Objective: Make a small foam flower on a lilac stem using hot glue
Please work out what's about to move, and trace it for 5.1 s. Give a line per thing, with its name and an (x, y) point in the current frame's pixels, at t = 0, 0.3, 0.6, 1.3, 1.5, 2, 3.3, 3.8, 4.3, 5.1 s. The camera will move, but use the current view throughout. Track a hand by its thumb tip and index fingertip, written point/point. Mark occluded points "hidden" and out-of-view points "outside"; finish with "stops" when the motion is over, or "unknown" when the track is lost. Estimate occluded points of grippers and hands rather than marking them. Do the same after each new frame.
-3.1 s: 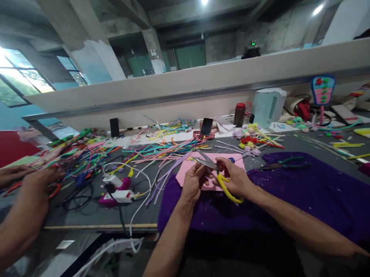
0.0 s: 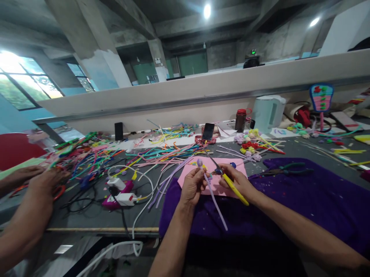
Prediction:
scissors with yellow and red handles: (227, 178) (226, 179) (223, 179) (223, 175) (224, 175) (223, 174) (224, 177) (226, 169) (210, 171) (217, 174)
small flower on a lilac stem: (212, 193) (210, 194) (208, 192) (206, 194) (205, 194) (205, 195) (205, 194) (203, 195) (208, 191) (211, 192)
right hand: (221, 180)/(218, 168) (220, 181)/(218, 168) (218, 186)/(218, 168) (220, 186)/(220, 165) (220, 186)/(220, 165) (220, 186)/(220, 165) (222, 184)/(219, 167) (219, 177)/(217, 167) (206, 178)/(205, 168) (212, 181)/(213, 161)

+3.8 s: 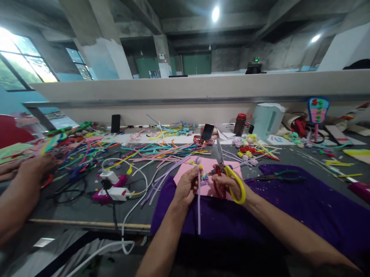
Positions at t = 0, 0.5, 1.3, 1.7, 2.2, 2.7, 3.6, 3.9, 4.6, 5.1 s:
scissors with yellow and red handles: (226, 171) (207, 172) (213, 176) (208, 179) (206, 179) (206, 179) (214, 176) (255, 172) (281, 198) (275, 200)
small flower on a lilac stem: (199, 195) (204, 191) (207, 192) (207, 191) (207, 189) (208, 188) (207, 188) (203, 193) (209, 192) (204, 196)
right hand: (217, 178)/(215, 168) (204, 178)/(203, 169) (210, 182)/(212, 162) (216, 182)/(211, 163) (215, 184)/(209, 164) (214, 184)/(208, 166) (217, 181)/(214, 162) (254, 178)/(256, 163) (290, 203)/(276, 185) (212, 184)/(211, 188)

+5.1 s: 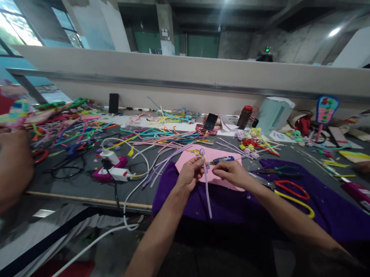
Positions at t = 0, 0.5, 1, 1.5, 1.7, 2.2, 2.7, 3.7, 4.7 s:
small flower on a lilac stem: (206, 182) (206, 178) (201, 177) (199, 175) (199, 175) (201, 175) (201, 174) (202, 180) (205, 178)
blue hot glue gun: (225, 160) (227, 161) (227, 161) (232, 150) (229, 151) (229, 152) (228, 153) (226, 155) (233, 150)
left hand: (205, 160)/(204, 162) (203, 158)/(204, 161) (199, 156)/(200, 159) (196, 155)/(197, 157) (196, 155)/(197, 158) (198, 156)/(197, 157) (199, 156)/(198, 157) (203, 159)/(204, 161) (202, 157)/(201, 158)
right hand: (215, 172)/(213, 175) (216, 161)/(214, 164) (230, 167)/(237, 169) (236, 155)/(238, 158) (235, 158)/(235, 159) (233, 159)/(236, 160) (232, 161)/(234, 161) (230, 160)/(231, 162) (232, 159)/(236, 158)

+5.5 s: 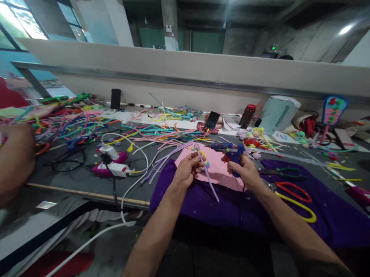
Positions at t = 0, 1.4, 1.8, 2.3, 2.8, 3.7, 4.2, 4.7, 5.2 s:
small flower on a lilac stem: (207, 173) (207, 179) (208, 180) (207, 180) (207, 179) (206, 179) (205, 179) (203, 178) (199, 173)
blue hot glue gun: (231, 152) (224, 161) (229, 158) (227, 159) (226, 160) (227, 161) (226, 161) (233, 156) (232, 156)
right hand: (230, 163)/(228, 157) (224, 172)/(220, 164) (227, 169)/(224, 166) (225, 170)/(224, 168) (225, 171)/(223, 169) (225, 171)/(223, 167) (225, 172)/(223, 170) (231, 166)/(227, 165) (234, 159)/(236, 158)

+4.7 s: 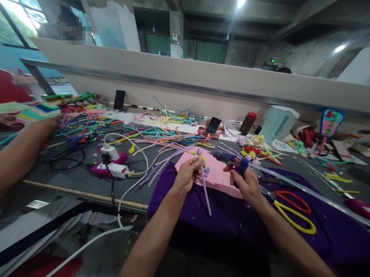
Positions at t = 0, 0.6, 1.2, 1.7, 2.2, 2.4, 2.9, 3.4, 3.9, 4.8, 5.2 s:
small flower on a lilac stem: (204, 182) (200, 177) (200, 178) (201, 181) (200, 180) (200, 181) (203, 185) (204, 185) (204, 189) (202, 190) (197, 195)
left hand: (203, 160)/(203, 164) (199, 157)/(199, 161) (200, 158)/(200, 163) (201, 159)/(202, 164) (200, 159)/(201, 164) (201, 160)/(202, 165) (205, 162)/(205, 167) (207, 164)/(206, 170) (208, 165)/(208, 170) (208, 165)/(206, 172) (210, 168)/(209, 173)
right hand: (232, 171)/(229, 171) (234, 165)/(236, 164) (212, 169)/(208, 168) (211, 168)/(206, 165) (212, 167)/(208, 165) (212, 166)/(211, 166) (210, 164)/(207, 160) (211, 165)/(209, 168) (213, 166)/(213, 167) (212, 166)/(209, 166) (223, 160)/(220, 160)

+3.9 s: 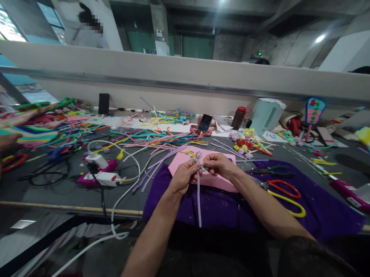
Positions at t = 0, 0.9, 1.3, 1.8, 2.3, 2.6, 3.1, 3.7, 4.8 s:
small flower on a lilac stem: (198, 189) (197, 190) (192, 195) (185, 197) (184, 197) (183, 197) (183, 197) (185, 190) (189, 178)
left hand: (201, 164)/(201, 169) (201, 164)/(200, 172) (203, 167)/(203, 172) (205, 171)/(205, 176) (205, 172)/(205, 177) (206, 172)/(205, 177) (205, 171)/(204, 176) (197, 163)/(199, 166) (191, 158)/(192, 160)
right hand: (205, 164)/(205, 165) (204, 165)/(202, 165) (215, 157)/(212, 158) (211, 163)/(209, 164) (210, 165)/(208, 166) (210, 165)/(208, 167) (210, 165)/(208, 167) (229, 143)/(228, 134) (217, 154)/(214, 155)

